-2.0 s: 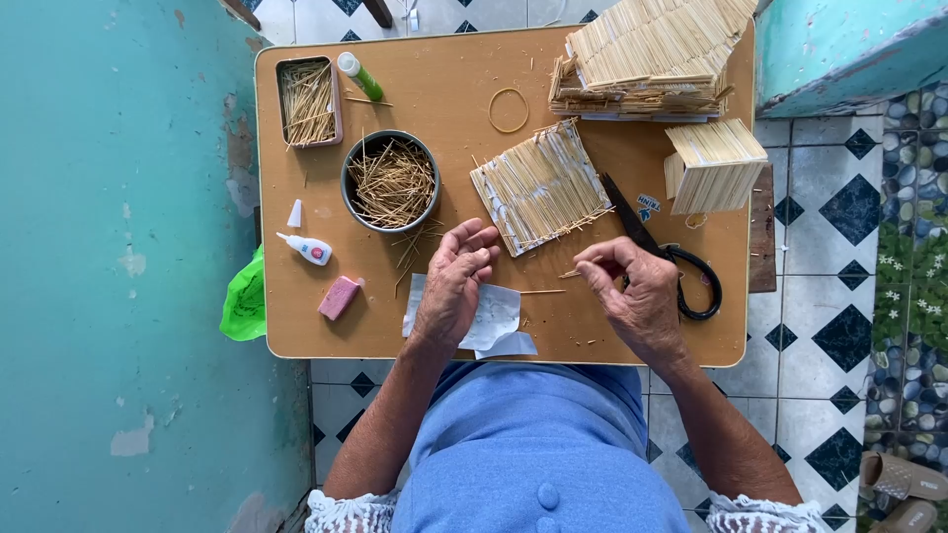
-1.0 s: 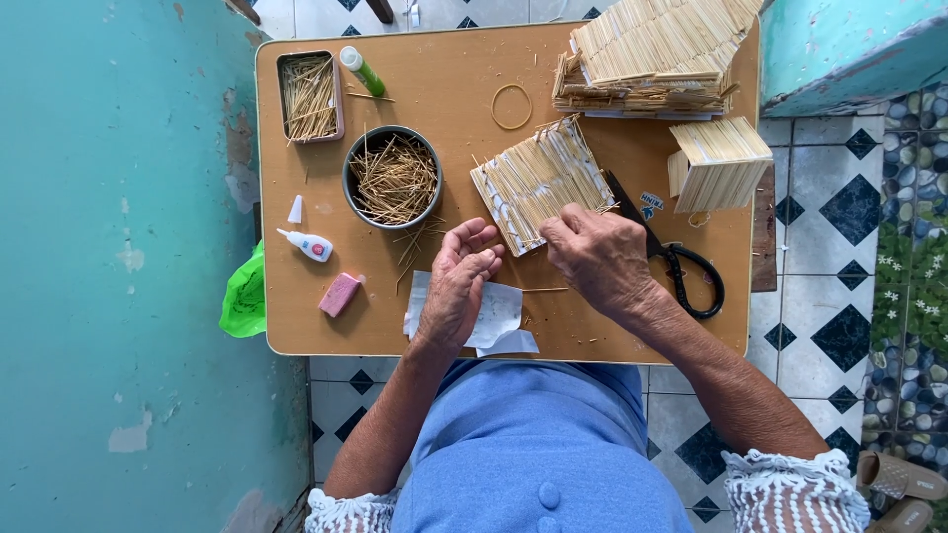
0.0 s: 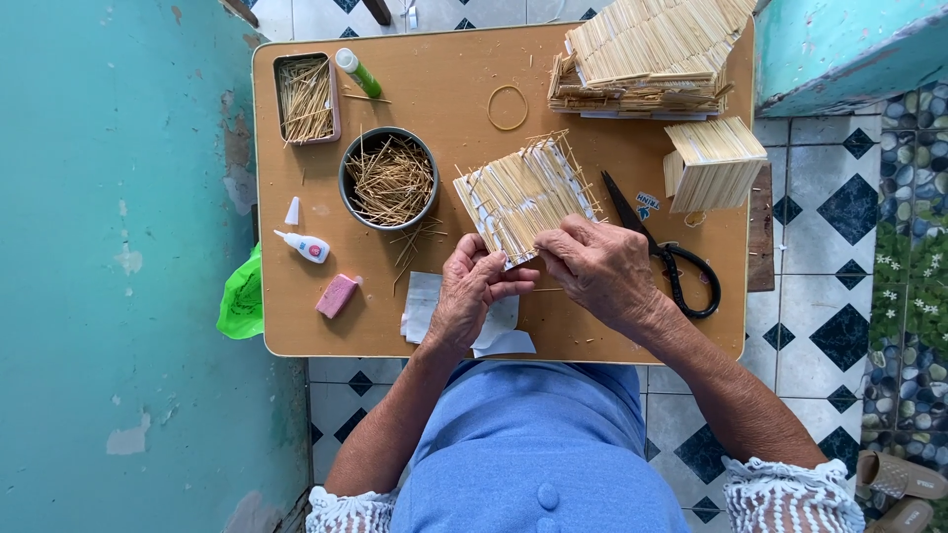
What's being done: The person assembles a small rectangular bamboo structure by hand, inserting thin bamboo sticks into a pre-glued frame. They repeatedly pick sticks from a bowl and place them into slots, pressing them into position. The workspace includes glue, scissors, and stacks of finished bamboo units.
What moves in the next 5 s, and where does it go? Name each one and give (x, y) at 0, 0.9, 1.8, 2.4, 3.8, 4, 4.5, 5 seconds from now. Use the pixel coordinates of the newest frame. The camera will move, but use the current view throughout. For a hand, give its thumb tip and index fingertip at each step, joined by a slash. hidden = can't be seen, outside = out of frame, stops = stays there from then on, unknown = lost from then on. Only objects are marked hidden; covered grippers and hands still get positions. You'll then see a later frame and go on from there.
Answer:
thin bamboo stick: hidden (598, 198) (544, 264) stops
left hand: (496, 250)/(503, 242) (488, 249)/(497, 236) (503, 254)/(508, 234) (510, 257)/(512, 236) (515, 267)/(521, 255) (518, 270)/(525, 252) (521, 269)/(522, 255) (523, 259)/(527, 258)
right hand: (540, 256)/(544, 242) (589, 206)/(587, 193) (549, 268)/(548, 258) (541, 270)/(542, 259) (539, 274)/(544, 269) (538, 271)/(542, 262) stops

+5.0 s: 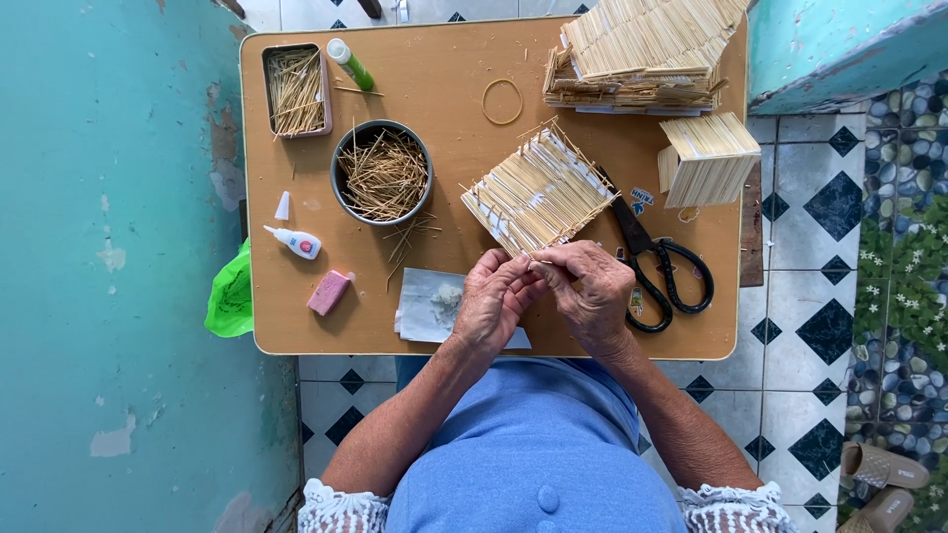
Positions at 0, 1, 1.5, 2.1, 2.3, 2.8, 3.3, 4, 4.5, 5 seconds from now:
thin bamboo stick: (541, 262) (546, 256) (548, 255) stops
left hand: (518, 253)/(521, 251) (530, 255)/(518, 258) (531, 256)/(521, 258) (532, 251)/(538, 251) (532, 250)/(539, 248) (535, 246)/(535, 244) stops
right hand: (535, 263)/(538, 253) (541, 253)/(553, 252) (543, 249)/(551, 250) (553, 246)/(557, 240) (552, 249)/(555, 241) (548, 247)/(557, 247) (546, 248)/(556, 251) (554, 248)/(556, 241) (552, 251)/(557, 246) (551, 254)/(559, 248)

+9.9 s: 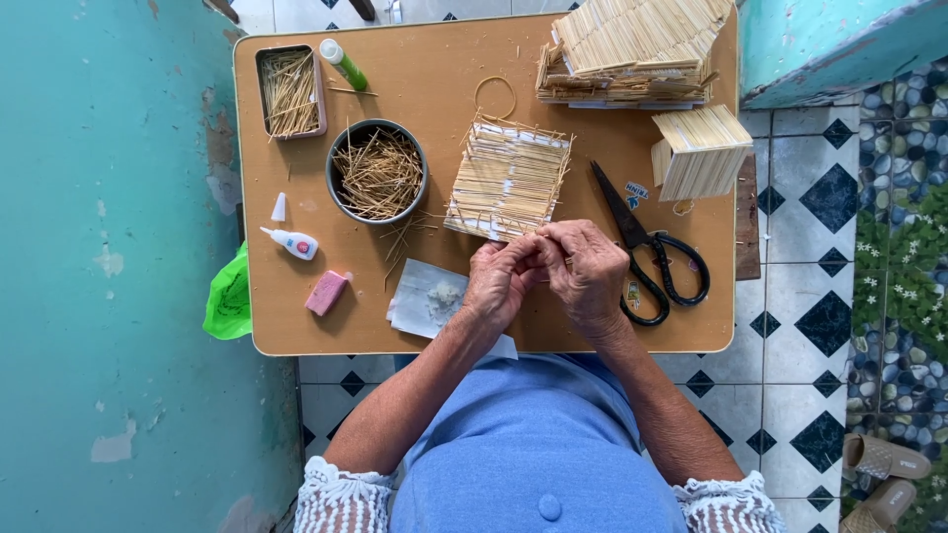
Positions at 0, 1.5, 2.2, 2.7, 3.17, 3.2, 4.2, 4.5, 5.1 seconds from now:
square bamboo stick frame: (508, 181) (493, 181) (484, 175) (494, 169) (496, 167) (496, 168) (496, 172) stops
thin bamboo stick: (541, 235) (574, 211) (510, 173) (516, 189) (512, 197) (511, 198) (515, 205) (515, 207) (509, 223)
left hand: (528, 237)/(531, 238) (500, 237)/(506, 242) (487, 231)/(494, 237) (485, 229)/(489, 232) (486, 229)/(490, 231) (487, 228)/(490, 231) (486, 228)/(489, 234) stops
right hand: (539, 236)/(544, 228) (578, 212)/(576, 202) (519, 171)/(517, 161) (531, 190)/(524, 184) (533, 208)/(518, 190) (533, 207)/(519, 190) (518, 200)/(526, 196) (519, 205)/(524, 201) (513, 223)/(517, 217)

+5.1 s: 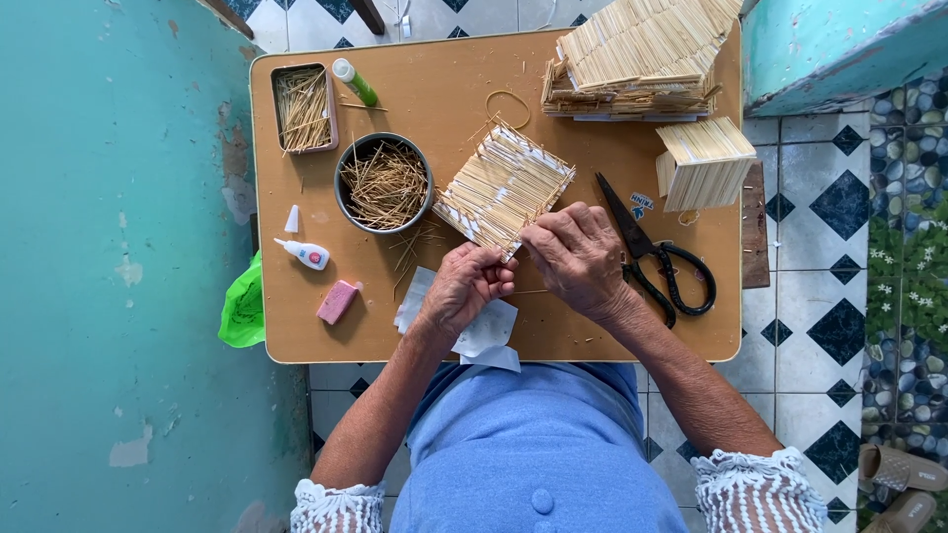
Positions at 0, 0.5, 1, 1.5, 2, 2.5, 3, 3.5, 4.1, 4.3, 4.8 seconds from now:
square bamboo stick frame: (504, 191) (505, 195) (508, 198) (509, 203) (511, 201) (511, 194) (511, 194) (515, 199) (521, 203) (524, 202) (529, 201)
thin bamboo stick: (520, 238) (517, 252) (545, 222) (523, 230) (533, 234) (524, 229) (524, 229) (526, 233) (530, 229) (566, 200) (556, 235)
right hand: (523, 238)/(527, 233) (519, 248)/(527, 242) (554, 224)/(557, 215) (532, 237)/(523, 225) (539, 238)/(536, 230) (522, 231)/(532, 218) (521, 230)/(536, 214) (525, 236)/(539, 221) (532, 235)/(538, 221) (562, 204)/(570, 193) (564, 237)/(565, 227)

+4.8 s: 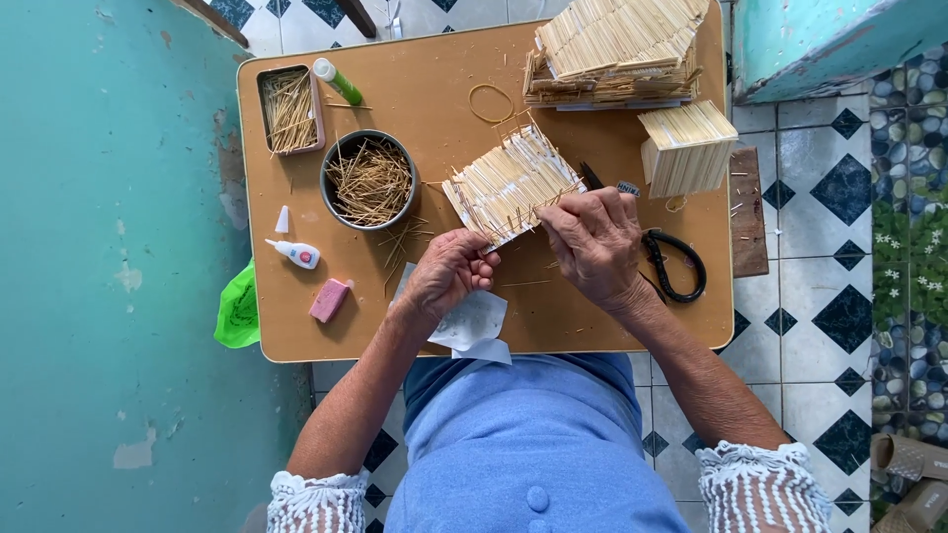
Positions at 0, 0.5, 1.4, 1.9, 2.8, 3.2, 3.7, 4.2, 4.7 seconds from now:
thin bamboo stick: (536, 219) (540, 218) (488, 224) (493, 224) (492, 235) (492, 232) hidden hidden hidden
left hand: (482, 232)/(486, 242) (483, 232)/(484, 244) (491, 238)/(496, 249) (490, 239)/(500, 249) (490, 238)/(499, 250) (492, 238)/(500, 250) (498, 239)/(506, 250) stops
right hand: (544, 221)/(543, 210) (547, 217)/(547, 212) (507, 230)/(483, 208) (517, 233)/(490, 217) (502, 238)/(499, 231) (509, 240)/(491, 222) (514, 232)/(495, 206) (515, 238)/(506, 207) (514, 240)/(504, 212)

